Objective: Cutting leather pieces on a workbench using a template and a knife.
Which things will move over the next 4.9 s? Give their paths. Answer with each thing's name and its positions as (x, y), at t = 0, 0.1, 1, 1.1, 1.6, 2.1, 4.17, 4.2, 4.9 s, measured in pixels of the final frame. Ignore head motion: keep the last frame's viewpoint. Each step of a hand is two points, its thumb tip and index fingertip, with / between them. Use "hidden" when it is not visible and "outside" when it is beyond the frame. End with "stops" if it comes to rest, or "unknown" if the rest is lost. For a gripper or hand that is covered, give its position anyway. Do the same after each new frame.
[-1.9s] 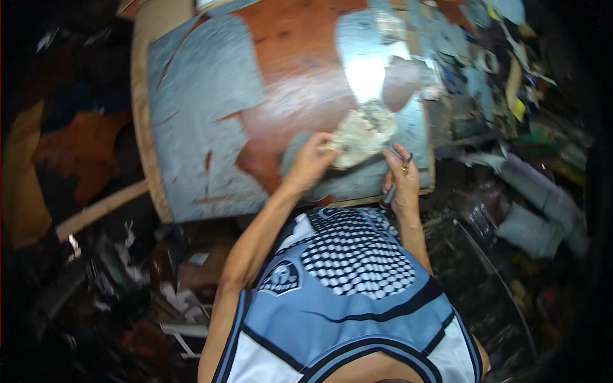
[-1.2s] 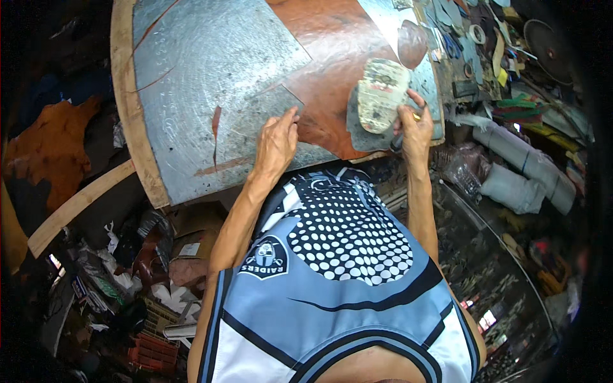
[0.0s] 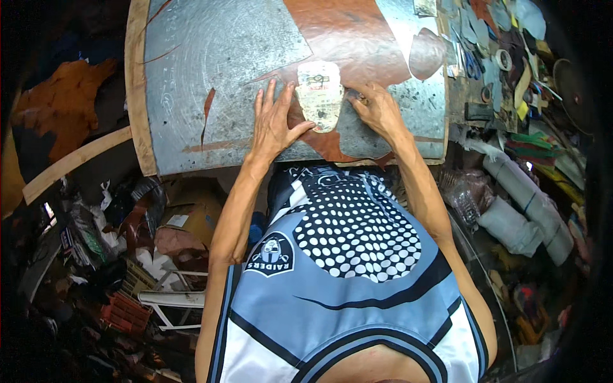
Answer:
worn whitish template: (320, 96) (321, 96) (320, 98) (320, 98) (312, 107) stops
metal-handled knife: (357, 97) (357, 97) (356, 94) (360, 89) (333, 145) (318, 93) (338, 130) (339, 130) (328, 136)
left hand: (312, 125)/(295, 83) (311, 125)/(295, 85) (310, 123)/(304, 96) (310, 122)/(306, 99) (342, 108)/(323, 97) (372, 109)/(360, 80) (325, 98)/(326, 91) (325, 99)/(327, 91) (305, 114)/(320, 83)
right hand: (353, 100)/(349, 84) (353, 100)/(349, 84) (355, 97)/(349, 81) (358, 95)/(356, 82) (339, 152)/(333, 130) (313, 96)/(312, 79) (339, 136)/(337, 124) (340, 136)/(337, 124) (335, 141)/(326, 129)

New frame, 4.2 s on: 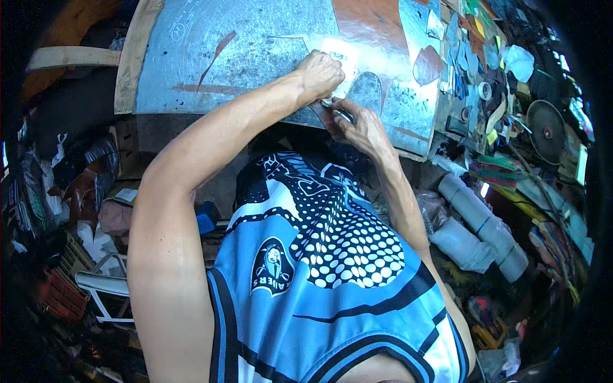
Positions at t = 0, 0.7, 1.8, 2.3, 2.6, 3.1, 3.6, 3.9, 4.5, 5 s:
metal-handled knife: (339, 112) (327, 116) (324, 114) (328, 107) (338, 93) (318, 182) (367, 80) (317, 73) (307, 79) (309, 66)
brown leather scrap with thin tail: (327, 120) (327, 120) (327, 120) (327, 120) (327, 120) (296, 157) hidden hidden hidden hidden
left hand: (325, 83)/(328, 76) (303, 92)/(325, 66) (286, 100)/(304, 80) (292, 109)/(305, 93) (296, 104)/(309, 95) (331, 88)/(342, 85) (336, 103)/(334, 91) (324, 107)/(322, 94) (316, 115)/(317, 102) (325, 115)/(325, 101)
right hand: (340, 117)/(336, 106) (335, 122)/(326, 108) (342, 115)/(318, 110) (345, 102)/(322, 100) (351, 91)/(333, 89) (331, 183)/(327, 164) (367, 81)/(361, 67) (327, 76)/(314, 68) (321, 82)/(306, 74) (323, 58)/(303, 58)

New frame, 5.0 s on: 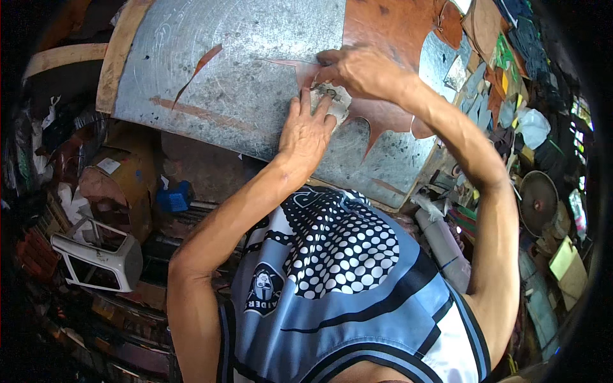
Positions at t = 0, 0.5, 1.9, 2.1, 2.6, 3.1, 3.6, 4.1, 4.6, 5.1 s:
metal-handled knife: (323, 80) (331, 70) hidden (343, 79) (359, 92) (361, 104) (359, 108) (351, 115) (354, 128) (359, 122)
left hand: (323, 129)/(326, 116) (327, 132)/(330, 119) (323, 131)/(334, 113) (323, 131)/(333, 110) (313, 130)/(331, 109) (314, 129)/(329, 109) (314, 128)/(330, 108) (313, 125)/(334, 107) (314, 123)/(337, 107) (309, 124)/(334, 109)
right hand: (337, 76)/(320, 72) (344, 70)/(329, 67) (360, 82)/(343, 69) (359, 93)/(339, 73) (370, 102)/(361, 91) (365, 109)/(361, 97) (362, 115)/(362, 101) (356, 120)/(358, 107) (357, 133)/(355, 121) (367, 131)/(362, 118)

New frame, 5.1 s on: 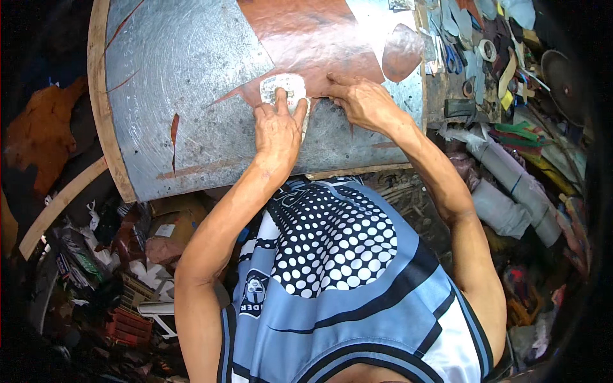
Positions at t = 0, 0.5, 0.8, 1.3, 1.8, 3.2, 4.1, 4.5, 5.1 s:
worn whitish template: (284, 97) (284, 97) (284, 97) (284, 97) (290, 110) (408, 56) (415, 59) (411, 58) (405, 61)
metal-handled knife: (328, 98) (317, 114) (316, 117) (315, 134) (313, 141) (416, 92) stops
large brown leather hide: (308, 40) (308, 40) (308, 40) (308, 40) (308, 40) (321, 25) (292, 47) (282, 67) (283, 64)
left hand: (285, 124)/(300, 98) (295, 116)/(302, 96) (295, 114)/(301, 97) (300, 119)/(301, 100) (280, 144)/(283, 113) (273, 96)/(268, 80) (241, 113)/(239, 106) (248, 108)/(240, 90) (304, 93)/(271, 68)
right hand: (339, 101)/(329, 91) (317, 122)/(322, 109) (316, 119)/(319, 107) (315, 136)/(319, 129) (310, 139)/(315, 130) (408, 71)/(407, 70) (414, 73)/(416, 71) (415, 73)/(418, 72) (414, 74)/(421, 65)

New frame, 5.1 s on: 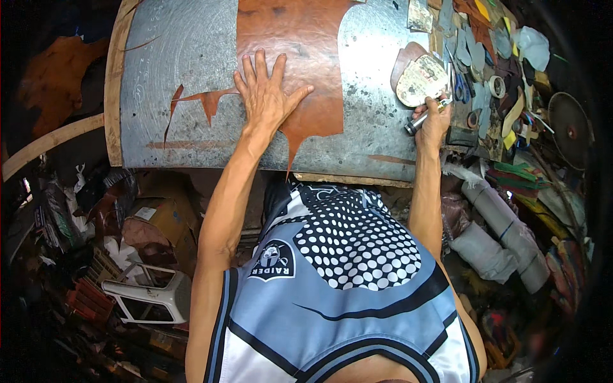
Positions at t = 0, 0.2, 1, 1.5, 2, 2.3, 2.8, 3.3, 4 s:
worn whitish template: (422, 80) (408, 75) stops
metal-handled knife: (423, 119) (420, 117) (361, 138) (348, 152) (319, 160) (343, 186) hidden hidden hidden
large brown leather hide: (292, 53) (285, 44) (285, 49) (288, 59) (287, 46) (290, 62) (316, 122) (408, 184) (262, 37)
left hand: (308, 89)/(281, 56) (298, 84)/(276, 54) (271, 131)/(266, 115) (219, 117)/(222, 101) (197, 113)/(200, 98) (206, 99)/(210, 83) (301, 31)/(318, 22) (296, 140)/(302, 133) (243, 102)/(248, 105)
right hand: (429, 97)/(438, 90) (428, 93)/(434, 87) (356, 111)/(353, 102) (342, 123)/(346, 112) (322, 128)/(329, 129) (338, 157)/(344, 157) (395, 202)/(401, 198) (526, 222)/(536, 209) (349, 80)/(354, 58)

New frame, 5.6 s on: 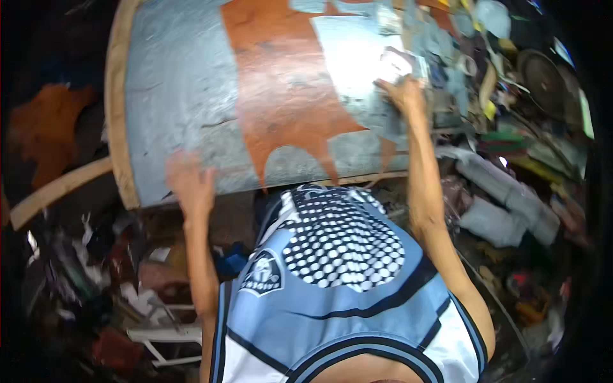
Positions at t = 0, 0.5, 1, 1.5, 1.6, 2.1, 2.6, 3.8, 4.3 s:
worn whitish template: (396, 67) (398, 92) (322, 186) (317, 137) (314, 131) (307, 127) stops
metal-handled knife: hidden (409, 119) (382, 146) (349, 176) (348, 168) (408, 74) (367, 7) stops
left hand: (210, 170)/(193, 152) (239, 149)/(227, 132) (303, 182)/(309, 172) (264, 127)/(257, 110) (268, 136)/(257, 113) (281, 118)/(270, 93) (339, 26)/(324, 2) (340, 19)/(333, 5) (335, 19)/outside
right hand: (377, 84)/(407, 78) (409, 94)/(415, 89) (350, 178)/(352, 161) (337, 152)/(335, 149) (338, 142)/(337, 141) (397, 69)/(401, 68) (358, 11)/(370, 3) (361, 4)/outside (366, 6)/outside

